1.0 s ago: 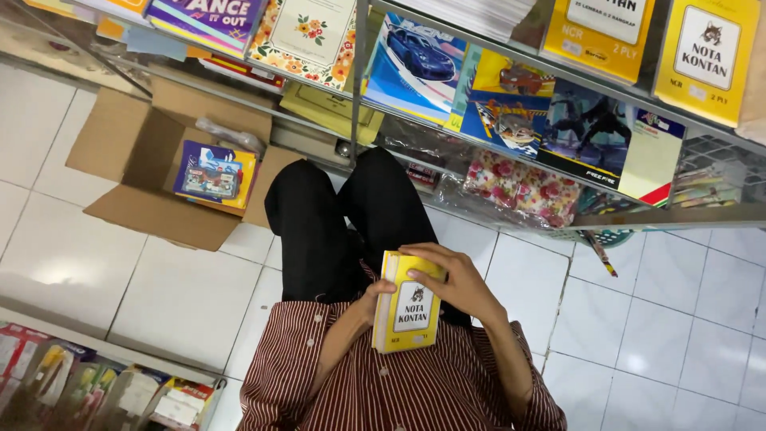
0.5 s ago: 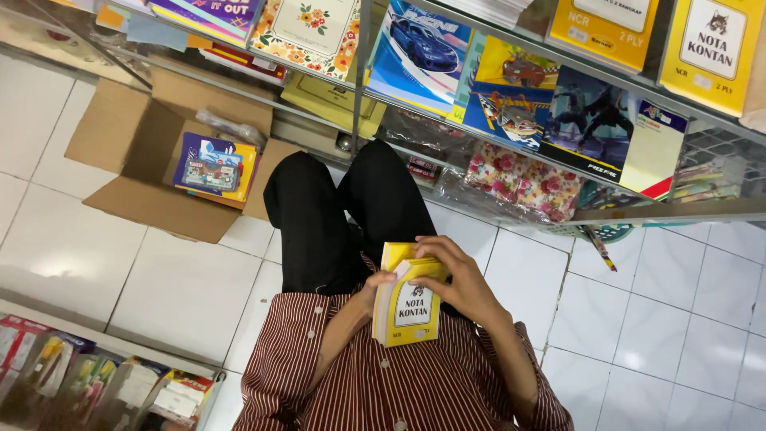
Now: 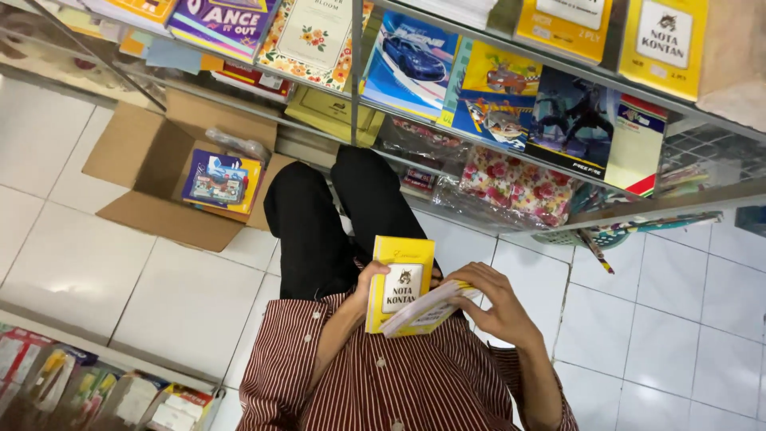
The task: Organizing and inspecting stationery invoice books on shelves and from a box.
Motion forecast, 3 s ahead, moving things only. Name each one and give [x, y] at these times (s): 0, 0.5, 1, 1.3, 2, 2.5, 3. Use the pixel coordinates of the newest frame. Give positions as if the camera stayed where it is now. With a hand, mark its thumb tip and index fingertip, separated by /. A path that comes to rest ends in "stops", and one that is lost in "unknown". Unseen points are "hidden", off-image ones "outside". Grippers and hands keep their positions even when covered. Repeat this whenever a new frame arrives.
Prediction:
stack of yellow Nota Kontan invoice books: [429, 310] [496, 241] [486, 199] [471, 186] [433, 155] stops
stack of yellow Nota Kontan invoice books: [400, 285] [397, 277] [417, 270] [414, 257] stops
left hand: [386, 264]/[426, 253] [388, 256]/[386, 238] [436, 259]/[448, 230] [431, 157]/[444, 126] [421, 163]/[416, 143] [407, 128]/[418, 134] [406, 130]/[409, 146]
right hand: [453, 299]/[448, 277] [548, 227]/[546, 209] [533, 204]/[544, 182] [504, 187]/[512, 161] [443, 161]/[445, 148] [465, 149]/[449, 135] [454, 151]/[453, 128]

